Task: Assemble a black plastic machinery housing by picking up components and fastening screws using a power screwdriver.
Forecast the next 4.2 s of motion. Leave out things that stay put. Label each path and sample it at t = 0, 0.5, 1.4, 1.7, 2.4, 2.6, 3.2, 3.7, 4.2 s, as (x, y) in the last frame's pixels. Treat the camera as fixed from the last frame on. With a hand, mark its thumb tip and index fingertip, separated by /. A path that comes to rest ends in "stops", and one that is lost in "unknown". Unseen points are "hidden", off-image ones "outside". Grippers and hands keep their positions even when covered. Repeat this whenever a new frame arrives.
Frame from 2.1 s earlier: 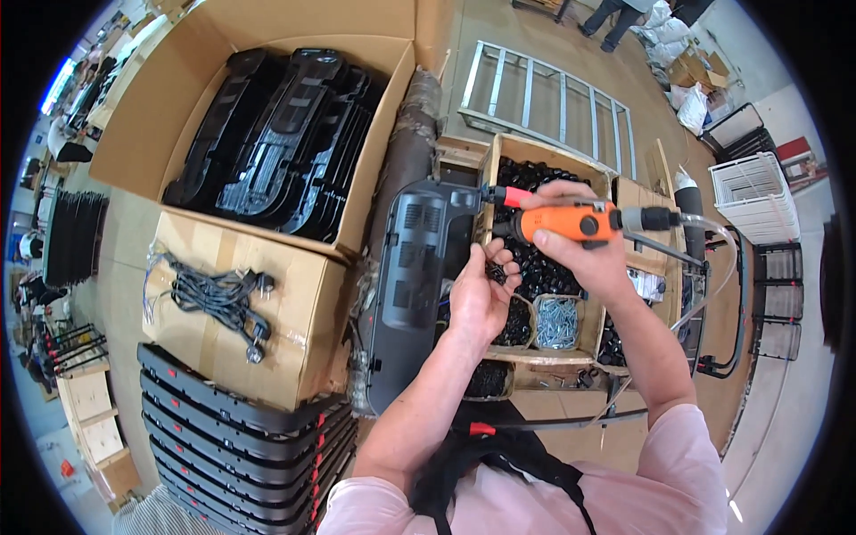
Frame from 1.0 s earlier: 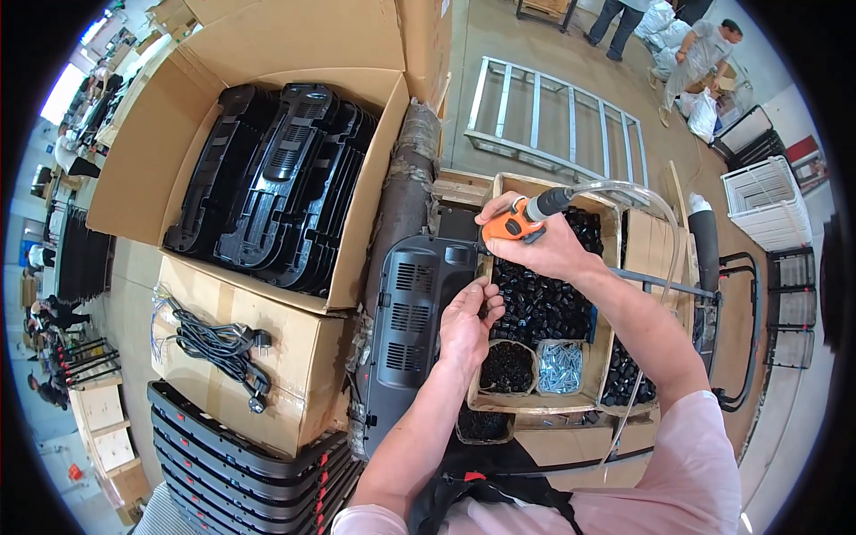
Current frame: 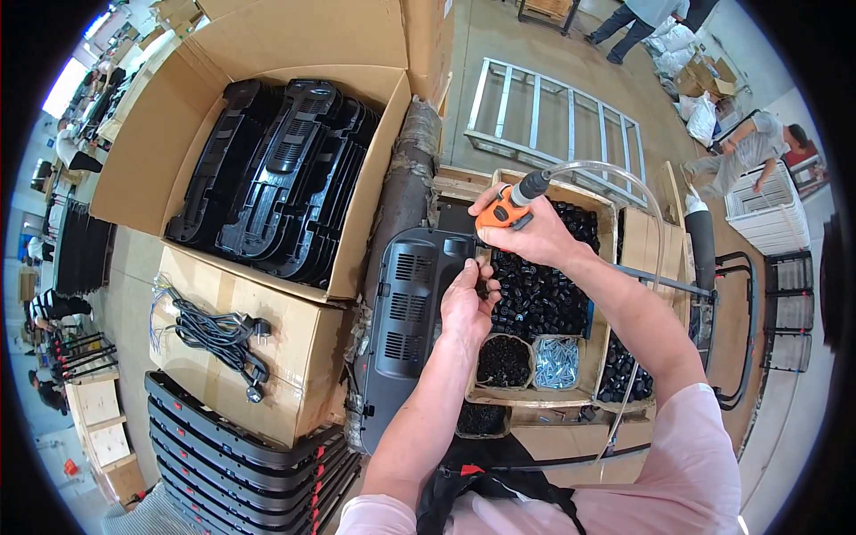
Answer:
orange power screwdriver: (504, 210) (524, 214) (455, 192) (453, 194) (479, 245) (474, 253) (434, 234) (388, 239) (410, 184)
handful of small black screws: (481, 286) (467, 263) (458, 290) (447, 291) (423, 292) (426, 289) (434, 291) hidden hidden
left hand: (467, 259)/(482, 262) (445, 240)/(458, 238) (444, 266)/(460, 260) (445, 276)/(459, 271) (397, 267)/(414, 265) (396, 265)/(413, 261) (403, 275)/(421, 266) (436, 348)/(453, 346) (439, 368)/(453, 367)
right hand: (487, 235)/(480, 212) (491, 236)/(487, 197) (437, 220)/(431, 196) (436, 225)/(431, 205) (446, 270)/(439, 224) (442, 278)/(435, 232) (403, 262)/(399, 218) (375, 268)/(369, 246) (401, 205)/(389, 192)

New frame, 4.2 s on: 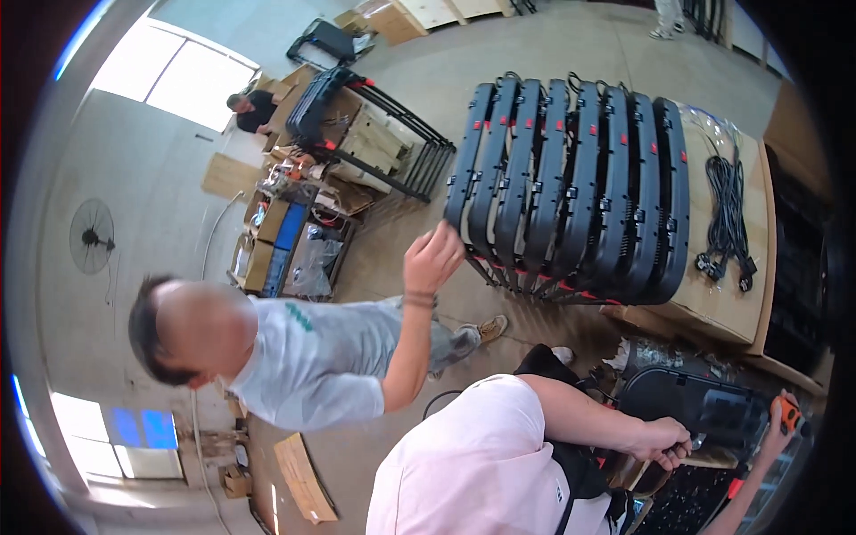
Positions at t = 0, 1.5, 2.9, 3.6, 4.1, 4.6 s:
orange power screwdriver: (788, 415) outside (672, 460) outside outside outside
handful of small black screws: hidden (559, 405) hidden (522, 413) hidden hidden
left hand: (688, 438)/(687, 450) (579, 396)/(574, 402) (228, 276)/(227, 272) (525, 403)/(531, 407) (621, 421)/(621, 434) (578, 459)/(568, 464)
right hand: (780, 406)/(787, 395) outside (678, 466)/(683, 450) outside outside outside

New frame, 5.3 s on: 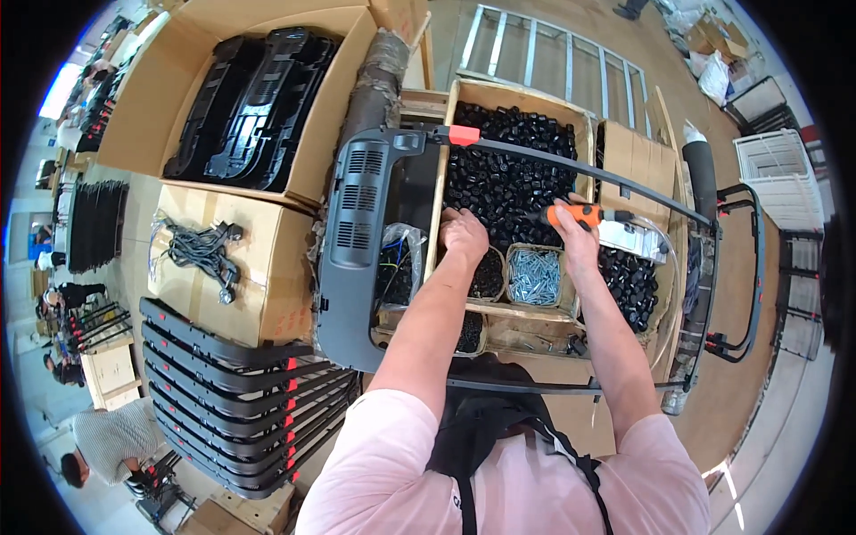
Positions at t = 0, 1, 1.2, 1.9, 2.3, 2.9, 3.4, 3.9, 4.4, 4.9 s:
orange power screwdriver: (572, 215) (545, 201) stops
small black plastic clip: hidden hidden hidden hidden hidden hidden hidden hidden (351, 330) (359, 296)
left hand: (470, 227)/(457, 217) (503, 243)/(509, 246) (504, 267)/(512, 272) (465, 352)/(472, 348) (444, 352)/(454, 345) (372, 329)/(388, 325) (333, 349)/(343, 342) (329, 354)/(340, 339) (335, 328)/(357, 325) (351, 286)/(374, 288)
right hand: (559, 210)/(570, 197) (543, 254)/(546, 254) (543, 244)/(542, 250) (471, 314)/(475, 313) (453, 338)/(454, 337) (377, 351)/(373, 331) (333, 307)/(333, 289) (335, 301)/(338, 284) (345, 323)/(341, 322) (356, 307)/(351, 291)

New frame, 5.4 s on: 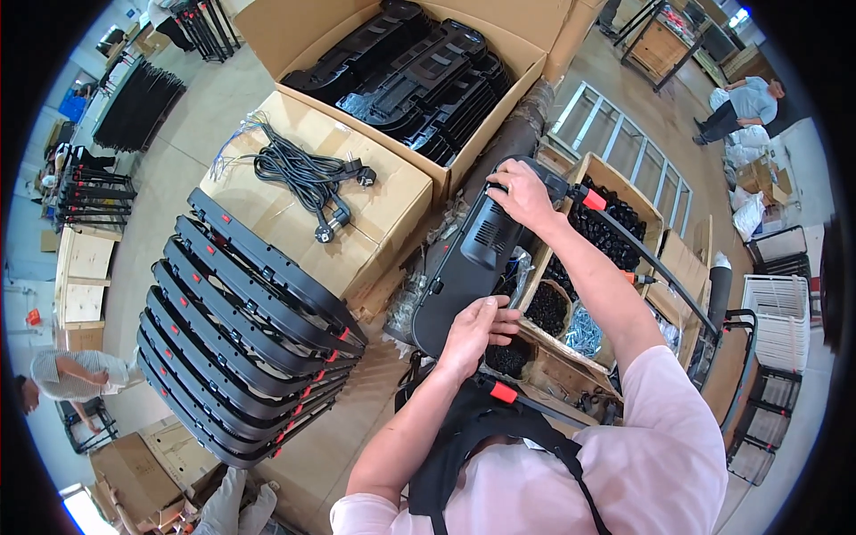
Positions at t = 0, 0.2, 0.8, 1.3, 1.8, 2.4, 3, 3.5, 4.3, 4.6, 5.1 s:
orange power screwdriver: (629, 277) (629, 277) (629, 277) (629, 277) (613, 275) (621, 266) (611, 253) (599, 233) (558, 161) (547, 159) (534, 144)
few small black screws: hidden hidden hidden (547, 301) (563, 313) (546, 290) (524, 262) (516, 245) hidden hidden hidden
left hand: (492, 298)/(507, 301) (501, 300)/(511, 303) (546, 288)/(543, 291) (542, 284)/(548, 294) (562, 291)/(571, 301) (544, 305)/(552, 308) (514, 237)/(526, 242) (508, 223)/(519, 223) (523, 232)/(534, 234) (519, 237)/(530, 238) (500, 228)/(512, 233)
right hand: (493, 192)/(493, 180) (495, 192)/(499, 180) (541, 321)/(533, 311) (557, 313)/(553, 307) (603, 268)/(607, 270) (601, 262)/(612, 251) (584, 253)/(598, 224) (572, 236)/(588, 207) (534, 164)/(546, 143) (527, 163)/(538, 141) (510, 159)/(518, 141)

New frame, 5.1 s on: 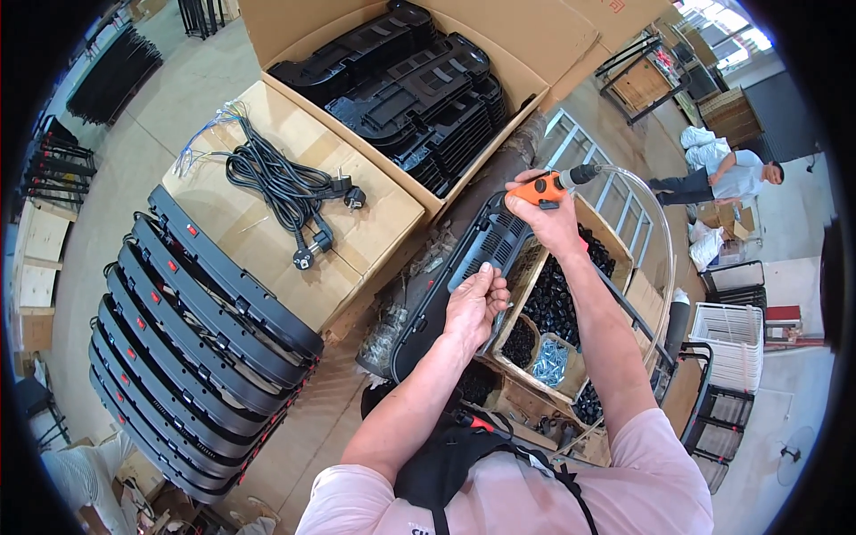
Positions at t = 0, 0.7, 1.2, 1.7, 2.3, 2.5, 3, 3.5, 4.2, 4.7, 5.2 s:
orange power screwdriver: (539, 190) (576, 254) (554, 237) (538, 226) (532, 214) (520, 232) (519, 218) (516, 211) (533, 356) (517, 351) (487, 322)
few small black screws: hidden (493, 269) (494, 274) hidden hidden hidden hidden hidden (448, 353) (444, 352) hidden
left hand: (487, 267)/(498, 273) (479, 244)/(492, 246) (482, 255)/(500, 255) (494, 297)/(506, 293) (477, 329)/(491, 327) (475, 328)/(489, 327) (471, 326)/(486, 326) (465, 327)/(480, 325) (436, 329)/(451, 332) (435, 331)/(451, 328) (451, 358)/(464, 365)
right hand: (511, 200)/(520, 181) (549, 256)/(559, 226) (528, 238)/(540, 210) (512, 229)/(523, 204) (505, 225)/(514, 198) (497, 239)/(503, 207) (494, 233)/(495, 207) (494, 228)/(493, 203) (503, 364)/(517, 327) (486, 358)/(499, 320) (460, 328)/(468, 298)

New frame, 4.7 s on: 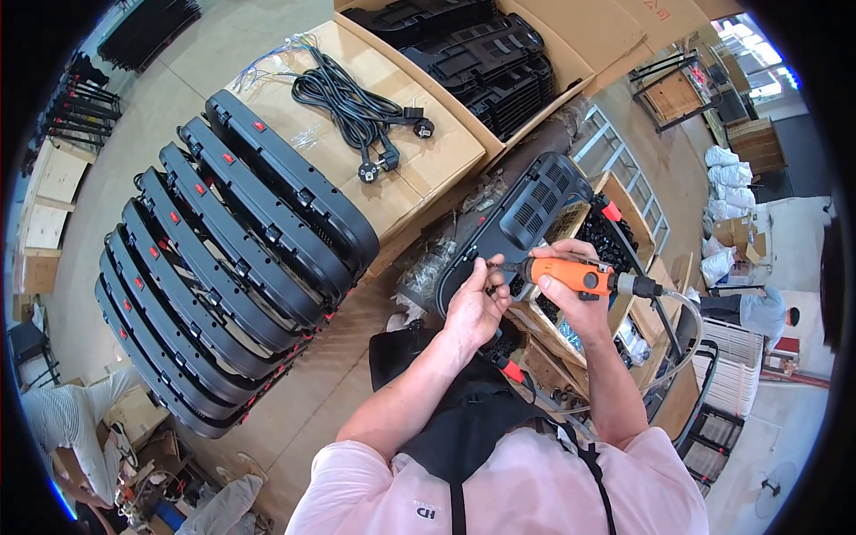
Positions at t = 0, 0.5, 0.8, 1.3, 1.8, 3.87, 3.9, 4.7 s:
orange power screwdriver: (572, 276) (546, 249) (534, 244) (567, 284) (561, 292) (575, 469) (566, 466) hidden
few small black screws: (490, 288) hidden hidden hidden (472, 303) hidden hidden hidden
left hand: (484, 265)/(499, 265) (496, 294)/(507, 303) (488, 302)/(501, 304) (472, 289)/(484, 284) (465, 278)/(481, 279) (567, 333)/(571, 318) (562, 346)/(562, 333) (537, 355)/(523, 352)
right hand: (543, 282)/(556, 248) (518, 253)/(527, 226) (507, 251)/(512, 231) (539, 290)/(550, 253) (531, 301)/(541, 263) (578, 461)/(579, 454) (568, 456)/(567, 451) (607, 385)/(597, 375)

